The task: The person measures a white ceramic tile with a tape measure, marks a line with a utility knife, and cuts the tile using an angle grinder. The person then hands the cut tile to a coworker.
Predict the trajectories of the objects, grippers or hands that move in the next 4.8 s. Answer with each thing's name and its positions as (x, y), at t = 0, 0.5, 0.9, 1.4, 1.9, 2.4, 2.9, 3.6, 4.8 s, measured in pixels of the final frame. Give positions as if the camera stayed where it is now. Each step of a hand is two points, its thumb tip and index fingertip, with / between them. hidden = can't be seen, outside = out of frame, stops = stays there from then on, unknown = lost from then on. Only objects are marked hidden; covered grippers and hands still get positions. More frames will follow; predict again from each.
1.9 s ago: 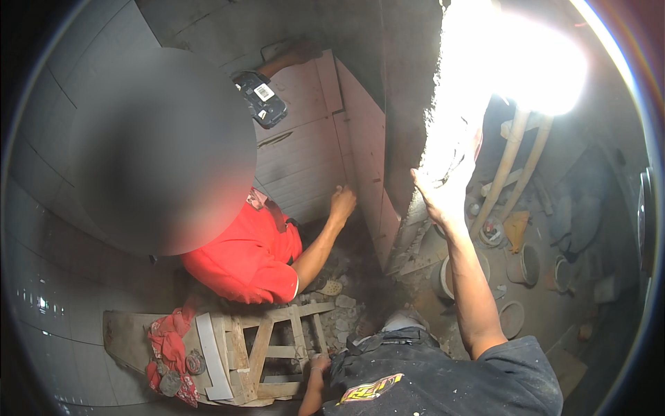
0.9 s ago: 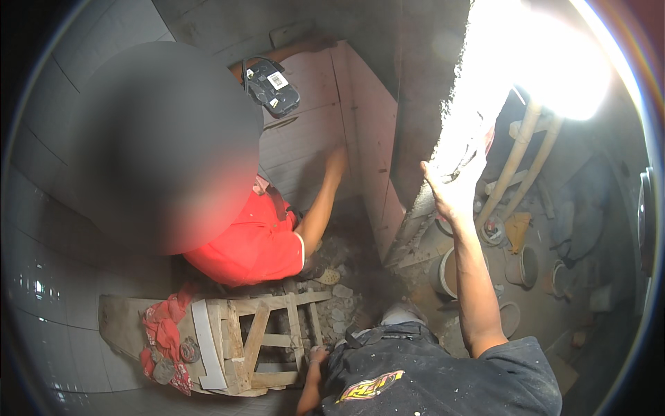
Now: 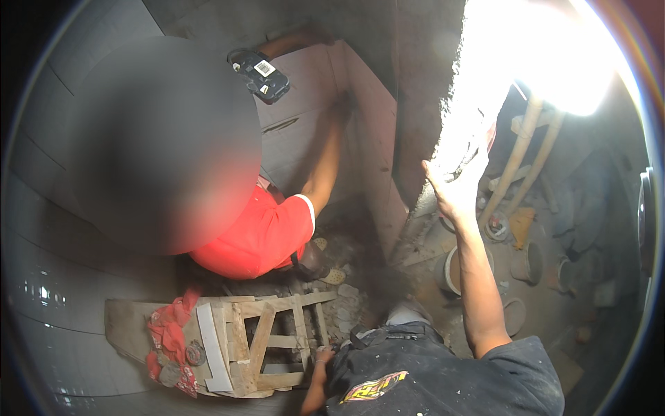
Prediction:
left hand: (336, 352)/(333, 347) (334, 352)/(332, 345) (335, 349)/(334, 343) (337, 348)/(333, 347) (335, 349)/(331, 344) (333, 350)/(330, 347) (343, 333)/(344, 333) (351, 315)/(350, 315) (459, 277)/(454, 280)
right hand: (425, 164)/(476, 134) (424, 167)/(482, 134) (423, 166)/(481, 134) (424, 166)/(480, 131) (426, 164)/(481, 136) (423, 162)/(472, 130) (419, 165)/(463, 130) (469, 318)/(473, 313) (482, 377)/(474, 382)

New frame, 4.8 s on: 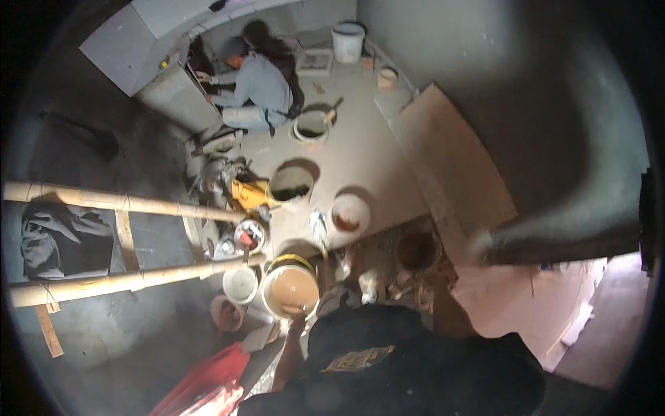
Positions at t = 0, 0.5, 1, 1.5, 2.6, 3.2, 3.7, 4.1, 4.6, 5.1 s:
left hand: (303, 313)/(307, 314) (321, 263)/(318, 262) (330, 230)/(323, 234) (388, 139)/(385, 138) (381, 118)/(383, 128) (401, 66)/(403, 70) (385, 56)/(393, 56) (386, 57)/(392, 57) (391, 65)/(397, 64) (395, 65)/(401, 67)
right hand: (414, 272)/(418, 280) (390, 208)/(391, 204) (443, 235)/(439, 240) (473, 142)/(471, 145) (364, 69)/(364, 71) (343, 82)/(342, 86) (334, 82)/(340, 86) (351, 73)/(353, 76) (348, 77)/(349, 79) (352, 79)/(354, 81)

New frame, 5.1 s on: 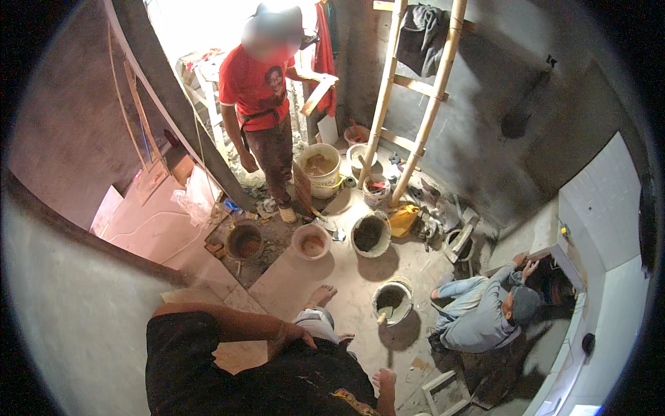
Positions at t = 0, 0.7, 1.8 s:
left hand: (321, 348)/(314, 356) (271, 313)/(272, 322) (224, 271)/(223, 279)
right hand: (382, 367)/(379, 369) (373, 349)/(372, 349) (331, 302)/(336, 304)

